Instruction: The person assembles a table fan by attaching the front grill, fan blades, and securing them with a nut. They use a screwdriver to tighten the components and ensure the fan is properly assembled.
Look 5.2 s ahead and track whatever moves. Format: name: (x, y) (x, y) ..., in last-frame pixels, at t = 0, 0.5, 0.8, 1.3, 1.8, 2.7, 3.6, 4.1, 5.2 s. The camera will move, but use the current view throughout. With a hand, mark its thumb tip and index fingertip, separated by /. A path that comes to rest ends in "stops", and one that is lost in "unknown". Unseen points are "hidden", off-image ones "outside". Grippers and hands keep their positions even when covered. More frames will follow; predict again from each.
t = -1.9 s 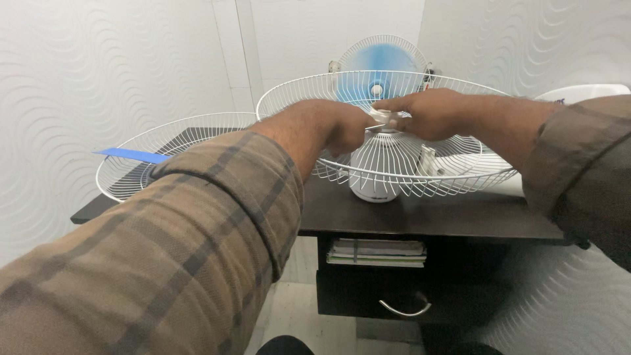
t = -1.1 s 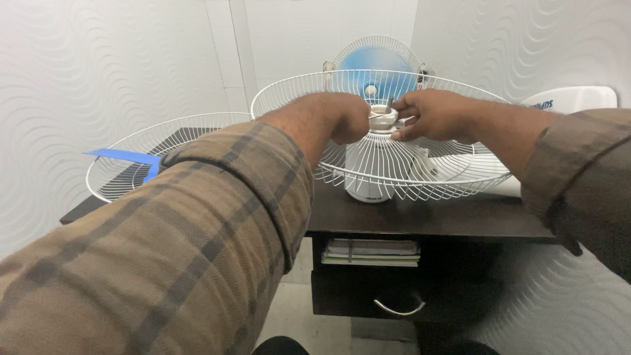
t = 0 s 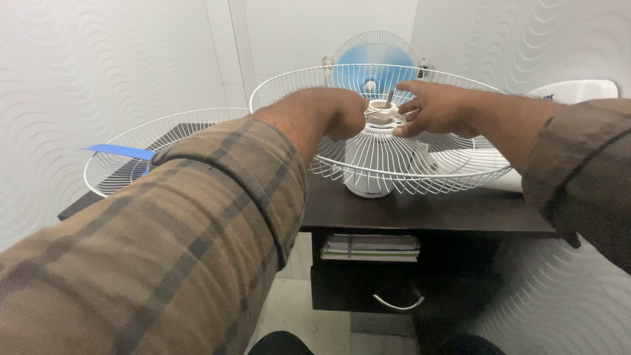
left hand: (345, 124)/(359, 112) (346, 124)/(362, 109) (346, 121)/(364, 105) (344, 122)/(365, 111) (343, 123)/(366, 107) (344, 127)/(356, 119) (337, 133)/(356, 127) (341, 132)/(361, 117) (334, 133)/(368, 104)
right hand: (396, 133)/(399, 105) (396, 134)/(400, 104) (397, 131)/(400, 100) (398, 133)/(402, 113) (397, 132)/(399, 98) (391, 135)/(397, 121) (391, 135)/(393, 110) (397, 135)/(399, 116) (394, 135)/(399, 119)

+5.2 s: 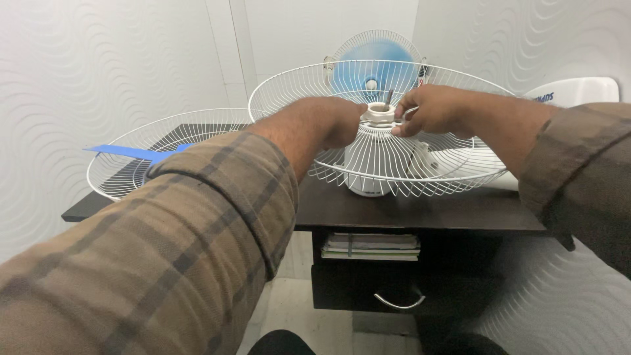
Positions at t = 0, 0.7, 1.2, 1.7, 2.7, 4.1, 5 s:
left hand: (334, 133)/(368, 103) (337, 132)/(351, 132) (338, 129)/(367, 106) (336, 134)/(354, 126) (332, 135)/(367, 114) (332, 135)/(368, 102) (331, 134)/(373, 100)
right hand: (394, 134)/(399, 118) (396, 134)/(400, 109) (395, 132)/(397, 115) (396, 132)/(401, 110) (397, 133)/(395, 103) (396, 134)/(397, 105) (396, 134)/(399, 107)

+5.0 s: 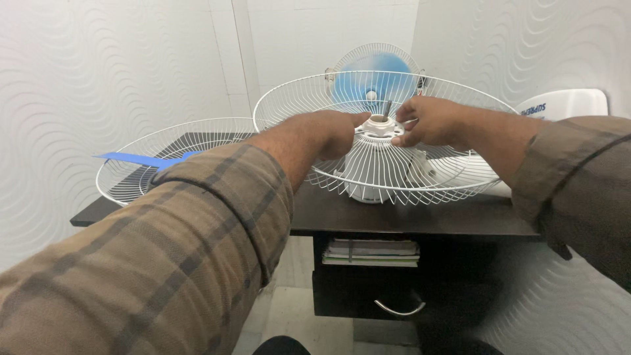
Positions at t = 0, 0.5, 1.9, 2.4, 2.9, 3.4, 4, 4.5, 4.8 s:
left hand: (329, 145)/(370, 112) (331, 143)/(365, 107) (339, 144)/(370, 116) (341, 147)/(353, 141) (340, 147)/(386, 138) (337, 148)/(384, 135) (332, 147)/(381, 134) (308, 106)/(299, 101) (267, 109)/(248, 107)
right hand: (393, 145)/(395, 118) (395, 145)/(396, 125) (392, 143)/(394, 128) (394, 144)/(393, 130) (394, 144)/(392, 117) (393, 145)/(392, 125) (396, 142)/(393, 126) (393, 135)/(396, 118) (402, 132)/(406, 119)

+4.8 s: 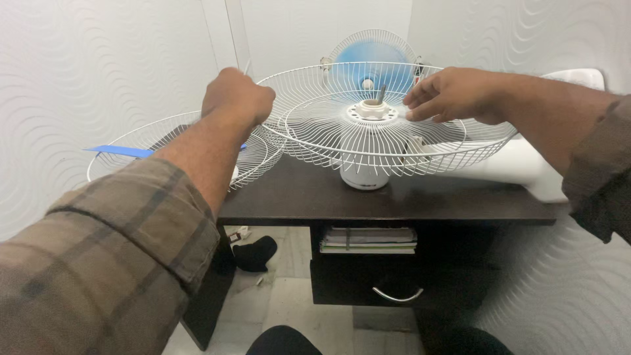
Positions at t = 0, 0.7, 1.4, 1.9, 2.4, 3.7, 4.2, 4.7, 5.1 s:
white table fan body: (442, 157) (444, 161) (451, 156) (452, 150) (454, 146) (439, 150) (436, 150) (438, 154) (461, 145)
yellow-handled screwdriver: hidden (246, 165) hidden hidden (293, 211) (297, 214) (295, 215) stops
left hand: (263, 96)/(244, 94) (248, 119)/(254, 125) (261, 136)/(266, 141) (270, 152)/(267, 144) (294, 160)/(298, 160) (308, 179)/(309, 162) (306, 178)/(306, 163) (308, 178)/(308, 164) (290, 152)/(296, 169)
right hand: (404, 118)/(408, 104) (539, 119)/(593, 88) (552, 99)/(529, 102) (492, 145)/(499, 148) (500, 138)/(504, 143) (373, 123)/(403, 103) (379, 132)/(378, 98) (377, 126)/(402, 107) (388, 146)/(403, 108)

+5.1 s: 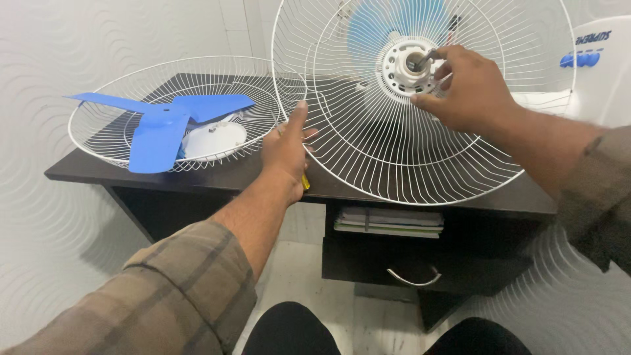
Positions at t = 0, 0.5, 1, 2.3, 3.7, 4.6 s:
white table fan body: (513, 106) (494, 118) stops
blue three-blade fan propeller: (166, 112) (166, 112) (166, 112) (166, 112) outside (442, 1)
yellow-handled screwdriver: (305, 180) (311, 156) (318, 126) (347, 89) (413, 79) (607, 68)
left hand: (304, 105)/(309, 125) (247, 102)/(275, 122) (268, 78)/(314, 86) (109, 138)/(72, 149) (142, 61)/(187, 86) (328, 90)/(345, 111)
right hand: (415, 103)/(438, 57) (412, 118)/(440, 83) (333, 127)/(343, 110) (348, 97)/(352, 128) (401, 81)/(401, 113) (582, 41)/(551, 66)

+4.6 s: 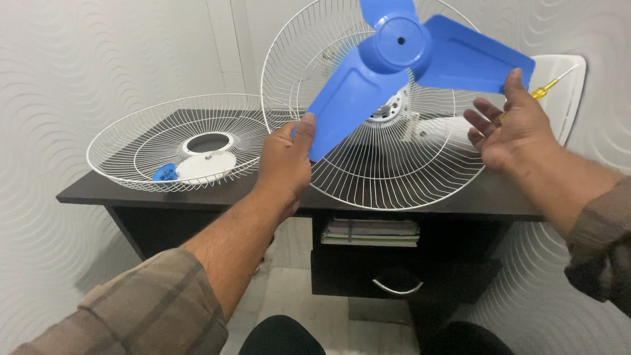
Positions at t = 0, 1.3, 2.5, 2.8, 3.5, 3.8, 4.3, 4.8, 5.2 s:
white wire rear fan grill: (383, 101) (383, 101) (384, 96) (382, 94) (388, 92) (388, 88) (383, 85) (382, 92) (386, 98)
blue three-blade fan propeller: (399, 42) (401, 65) (420, 46) (424, 36) (408, 71) (411, 45) (402, 49) (400, 62) (399, 75)
yellow-handled screwdriver: (539, 93) (459, 78) (473, 76) (481, 73) (463, 83) (476, 65) (460, 53) (456, 75) (459, 82)
left hand: (310, 115)/(326, 133) (309, 84)/(325, 105) (295, 157)/(280, 149) (295, 153)/(297, 149) (299, 145)/(303, 146) (300, 132)/(305, 133) (296, 120)/(302, 125) (271, 87)/(279, 121) (299, 88)/(284, 136)
right hand: (516, 71)/(498, 91) (432, 124)/(472, 64) (443, 107)/(472, 97) (450, 101)/(476, 90) (433, 123)/(471, 98) (442, 104)/(474, 85) (431, 97)/(461, 84) (430, 122)/(471, 91) (434, 125)/(464, 87)

